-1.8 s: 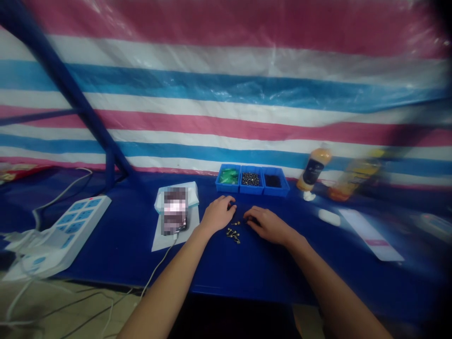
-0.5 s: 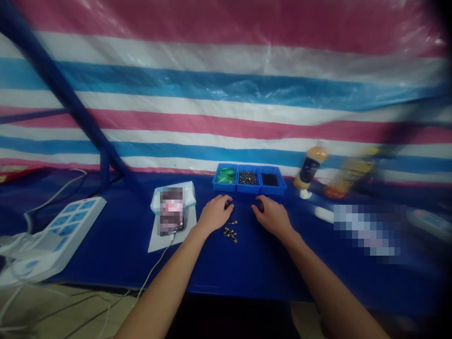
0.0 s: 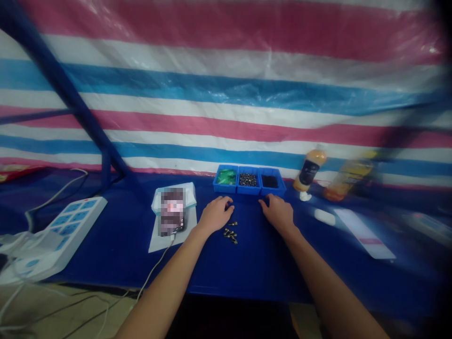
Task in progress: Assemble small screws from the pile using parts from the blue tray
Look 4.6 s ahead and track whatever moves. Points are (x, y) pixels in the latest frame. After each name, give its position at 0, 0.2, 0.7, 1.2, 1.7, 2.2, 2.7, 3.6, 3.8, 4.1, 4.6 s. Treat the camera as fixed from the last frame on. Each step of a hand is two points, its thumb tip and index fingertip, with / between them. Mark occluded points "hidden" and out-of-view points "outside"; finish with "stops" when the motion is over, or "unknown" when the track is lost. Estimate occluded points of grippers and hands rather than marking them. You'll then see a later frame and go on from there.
right hand: (262, 200)/(267, 200) (262, 201)/(262, 203) (253, 209)/(248, 208) (257, 198)/(258, 204) (239, 231)/(237, 223) (246, 222)/(242, 220) (253, 206)/(257, 218) (234, 227)/(230, 225) (240, 222)/(235, 221) (248, 206)/(244, 206) (250, 205)/(252, 191)

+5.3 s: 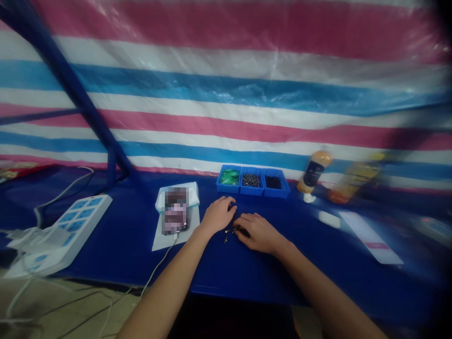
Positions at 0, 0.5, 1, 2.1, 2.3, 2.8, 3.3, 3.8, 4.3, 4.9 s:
right hand: (237, 233)/(235, 230) (247, 212)/(244, 212) (258, 201)/(258, 201) (244, 228)/(243, 227) (248, 223)/(245, 223) (256, 217)/(249, 214) (252, 211)/(249, 209) (254, 207)/(255, 206) (260, 199)/(262, 210) (243, 220)/(245, 211)

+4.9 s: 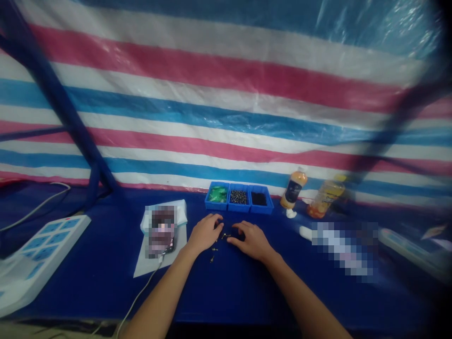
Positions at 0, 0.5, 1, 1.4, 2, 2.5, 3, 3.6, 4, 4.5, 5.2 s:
left hand: (222, 223)/(224, 220) (229, 225)/(227, 222) (229, 232)/(228, 232) (227, 228)/(226, 230) (229, 225)/(228, 225) (228, 225)/(227, 225) (231, 223)/(233, 221) (235, 226)/(234, 213) (226, 229)/(226, 224) (223, 233)/(223, 235) (233, 223)/(229, 224)
right hand: (231, 239)/(233, 229) (233, 232)/(232, 231) (234, 231)/(231, 229) (236, 228)/(237, 224) (245, 219)/(241, 217) (248, 219)/(251, 230) (244, 219)/(243, 215) (241, 223)/(241, 231) (242, 217)/(240, 213) (241, 221)/(238, 218) (234, 226)/(230, 224)

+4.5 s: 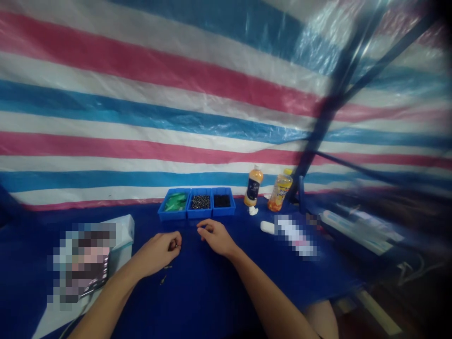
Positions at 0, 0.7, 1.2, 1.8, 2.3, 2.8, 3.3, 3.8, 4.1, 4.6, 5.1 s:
left hand: (177, 246)/(179, 249) (187, 233)/(183, 235) (178, 228)/(179, 228) (170, 254)/(175, 254) (184, 240)/(187, 239) (184, 234)/(188, 228) (184, 254)/(186, 251) (187, 238)/(185, 235) (186, 235)/(185, 232) (176, 227)/(178, 229) (177, 229)/(179, 230)
right hand: (199, 228)/(196, 226) (187, 236)/(184, 235) (205, 212)/(204, 211) (206, 225)/(204, 225) (190, 241)/(186, 229) (195, 234)/(198, 245) (198, 231)/(198, 227) (189, 243)/(187, 239) (189, 244)/(189, 245) (189, 243)/(189, 234) (172, 271)/(162, 271)

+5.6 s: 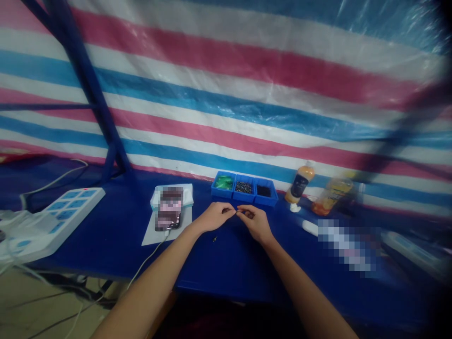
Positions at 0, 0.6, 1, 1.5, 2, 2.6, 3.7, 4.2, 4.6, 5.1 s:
small metal screw: (215, 239) (215, 239) (215, 239) (225, 226) (235, 214) hidden hidden hidden hidden hidden
left hand: (235, 210)/(236, 215) (225, 195)/(226, 202) (229, 203)/(229, 205) (228, 204)/(229, 206) (234, 213)/(235, 219) (229, 205)/(231, 208) (233, 199)/(232, 204) (267, 271)/(263, 221) unknown
right hand: (239, 213)/(237, 208) (245, 207)/(247, 194) (222, 240)/(218, 226) (220, 237)/(219, 234) (236, 216)/(234, 213) (240, 207)/(240, 204) (256, 202)/(264, 214) (244, 252)/(246, 205) (243, 334)/(211, 330) (248, 184)/(245, 190)

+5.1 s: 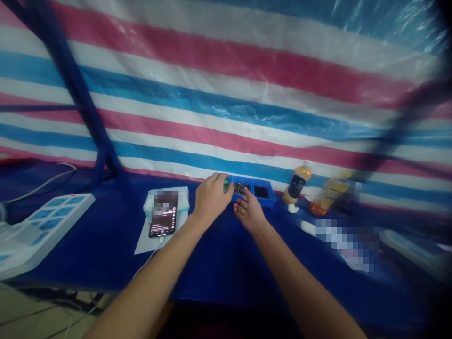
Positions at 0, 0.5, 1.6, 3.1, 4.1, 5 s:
blue tray of metal screws: (241, 188) (241, 188) (243, 205) (241, 206) (242, 210) (242, 211)
left hand: (233, 184)/(232, 177) (229, 202)/(230, 196) (227, 195)/(229, 195) (225, 194)/(227, 197) (226, 197)/(223, 208) (226, 197)/(221, 209)
right hand: (246, 185)/(242, 191) (244, 190)/(243, 194) (259, 205)/(265, 213) (262, 200)/(262, 195) (262, 204)/(260, 195) (262, 206)/(260, 196)

